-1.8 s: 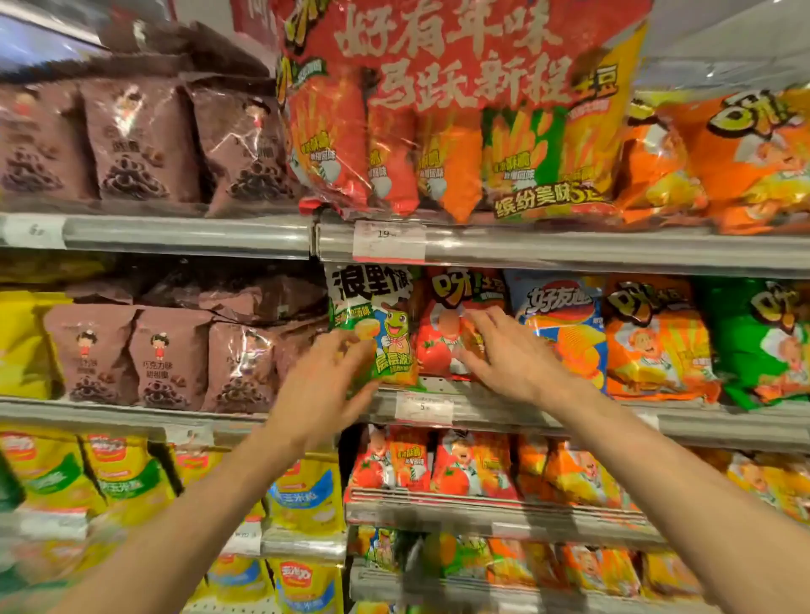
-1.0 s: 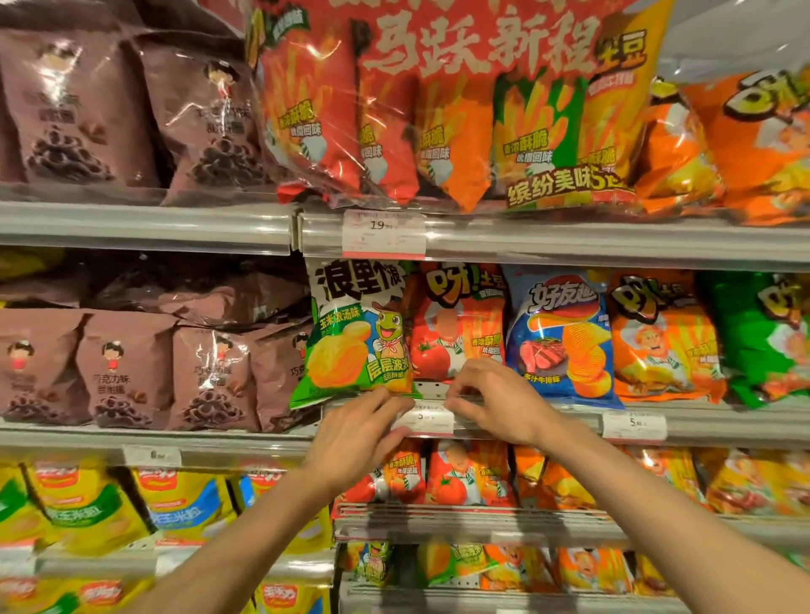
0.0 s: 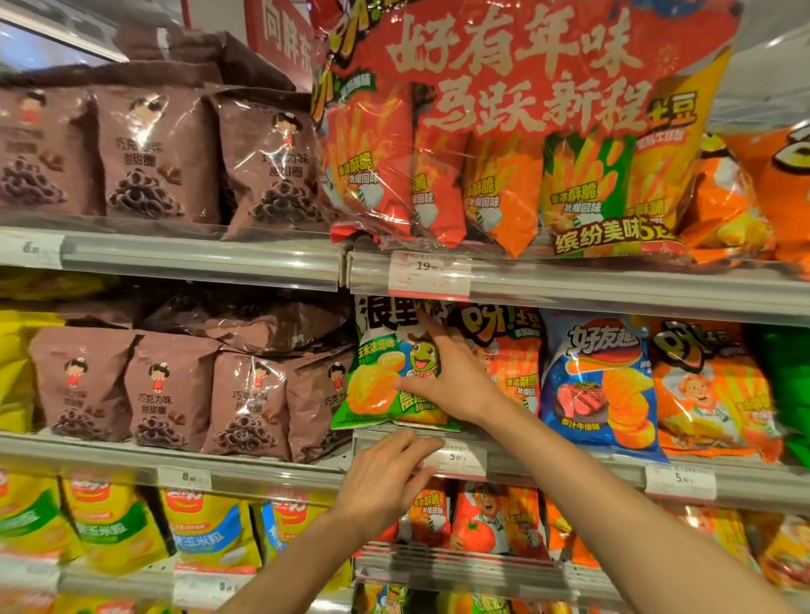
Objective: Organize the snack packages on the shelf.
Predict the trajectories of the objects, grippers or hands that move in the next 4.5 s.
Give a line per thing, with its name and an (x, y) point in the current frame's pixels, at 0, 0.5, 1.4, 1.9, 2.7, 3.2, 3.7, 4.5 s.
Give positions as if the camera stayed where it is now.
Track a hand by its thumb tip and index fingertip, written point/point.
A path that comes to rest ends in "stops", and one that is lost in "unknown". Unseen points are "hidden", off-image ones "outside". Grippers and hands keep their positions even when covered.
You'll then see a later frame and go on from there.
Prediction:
red tomato potato stick bag: (501, 354) (501, 354) (487, 363) stops
left hand: (437, 466)/(444, 440) (436, 464)/(445, 440) (442, 463)/(446, 439) (440, 485)/(441, 449) (594, 576)/(562, 533) (664, 500)/(649, 469) (655, 487)/(641, 463) (659, 487)/(649, 457)
right hand: (392, 382)/(420, 309) (450, 361)/(465, 325) (496, 382)/(508, 349) (510, 460)/(520, 416) outside/(777, 582) (783, 512)/(777, 498) (727, 489)/(728, 479) (609, 404)/(619, 327)

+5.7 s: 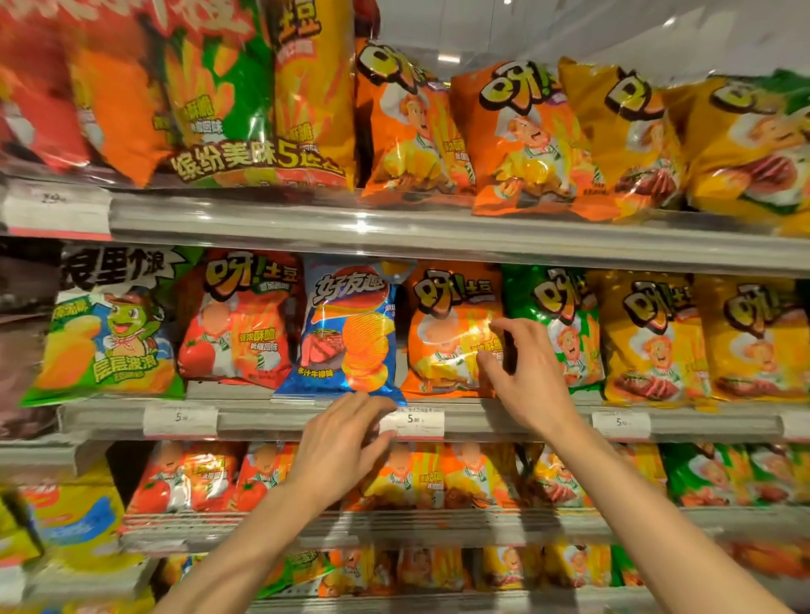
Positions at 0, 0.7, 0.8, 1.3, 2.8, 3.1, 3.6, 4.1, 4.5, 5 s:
left hand: (394, 435)/(392, 410) (393, 434)/(393, 409) (393, 435)/(393, 409) (398, 458)/(390, 417) (611, 433)/(600, 414) (614, 427)/(600, 410) (586, 357)/(558, 328) (574, 330)/(549, 287) (570, 334)/(546, 293) (611, 428)/(597, 411)
right hand: (483, 351)/(492, 321) (439, 359)/(460, 312) (438, 357)/(459, 311) (452, 426)/(478, 371) (672, 445)/(660, 421) (675, 431)/(666, 411) (644, 427)/(649, 414) (647, 427)/(652, 413) (648, 426)/(654, 414) (659, 422)/(659, 413)

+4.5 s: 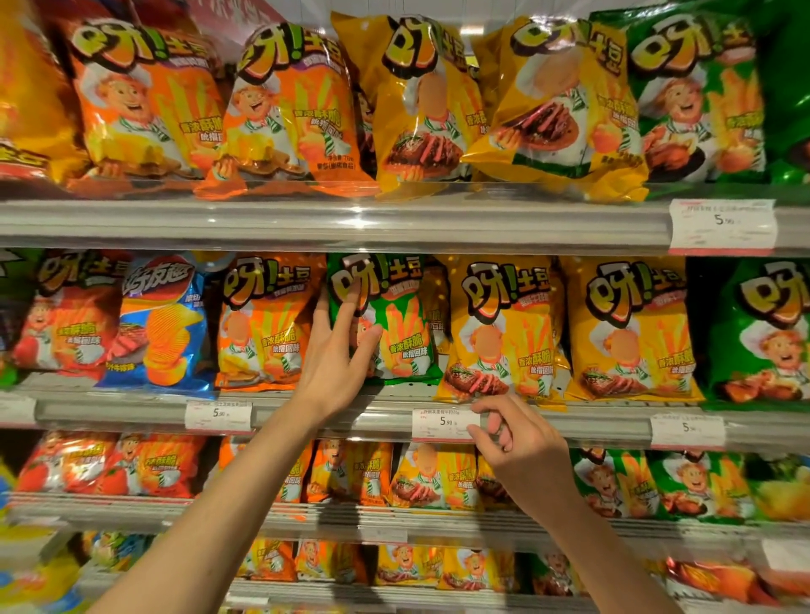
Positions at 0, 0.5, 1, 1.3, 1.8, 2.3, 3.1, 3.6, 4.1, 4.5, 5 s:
left hand: (377, 325)/(358, 281) (417, 429)/(410, 410) (423, 433)/(415, 409) (422, 436)/(416, 411) (421, 438)/(414, 409) (422, 437)/(415, 411) (507, 572)/(477, 521) (666, 518)/(628, 470) (670, 442)/(649, 421) stops
right hand: (475, 428)/(479, 414) (478, 423)/(478, 413) (526, 363)/(543, 342) (504, 331)/(540, 313) (499, 338)/(540, 313) (507, 372)/(558, 330) (626, 591)/(642, 542) outside/(809, 497) (728, 443)/(720, 419) (741, 405)/(739, 386) (662, 317)/(669, 289)

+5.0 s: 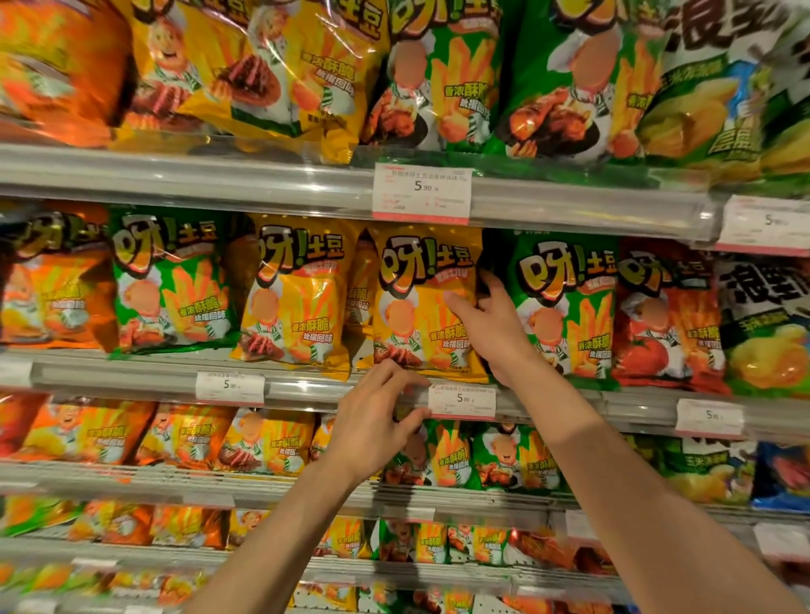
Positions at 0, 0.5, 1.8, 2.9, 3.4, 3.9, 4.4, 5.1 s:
green potato stick bag: (564, 308) (564, 308) (545, 307) stops
left hand: (430, 409)/(425, 384) (430, 409)/(425, 383) (456, 414)/(446, 384) (461, 488)/(453, 441) (534, 537)/(517, 496) (718, 490)/(682, 450) (696, 431)/(683, 401) (695, 426)/(684, 398)
right hand: (443, 290)/(471, 266) (438, 291)/(457, 274) (549, 318)/(584, 296) (548, 496)/(571, 450) (686, 550)/(690, 518) outside (766, 427)/(763, 410) (686, 328)/(702, 270)

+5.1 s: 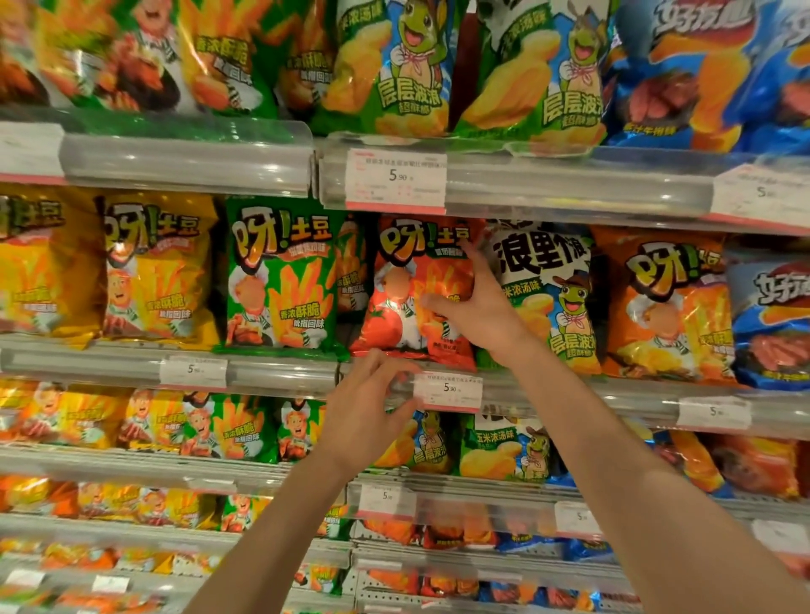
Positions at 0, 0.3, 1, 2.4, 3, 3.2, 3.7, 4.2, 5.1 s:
green frog snack bag: (544, 296) (544, 296) (544, 296) (524, 295) stops
left hand: (422, 400)/(416, 370) (423, 400)/(417, 371) (421, 405)/(416, 374) (451, 403)/(441, 373) (445, 405)/(438, 375) (452, 439)/(445, 401) (554, 512)/(539, 467) (718, 438)/(704, 411) (700, 423)/(687, 396)
right hand: (419, 299)/(458, 239) (419, 305)/(462, 229) (475, 351)/(482, 310) (523, 315)/(575, 254) (526, 386)/(578, 342) (532, 465)/(566, 413) (693, 517)/(692, 490) outside (772, 393)/(771, 379)

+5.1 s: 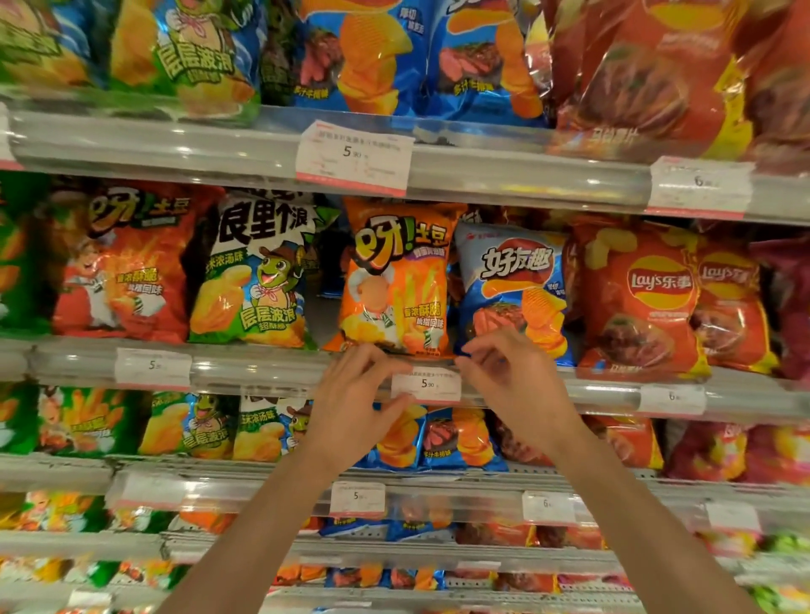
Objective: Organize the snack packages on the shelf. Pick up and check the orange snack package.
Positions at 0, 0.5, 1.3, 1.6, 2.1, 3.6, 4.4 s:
left hand: (409, 396)/(402, 369) (411, 396)/(404, 369) (410, 399)/(405, 370) (417, 400)/(406, 371) (417, 399)/(406, 370) (374, 457)/(362, 409) (356, 309)/(358, 256)
right hand: (459, 363)/(464, 350) (400, 309)/(453, 235) (514, 295)/(543, 265) (517, 299)/(544, 295) (515, 302)/(548, 283) (469, 496)/(510, 441) (442, 310)/(469, 273)

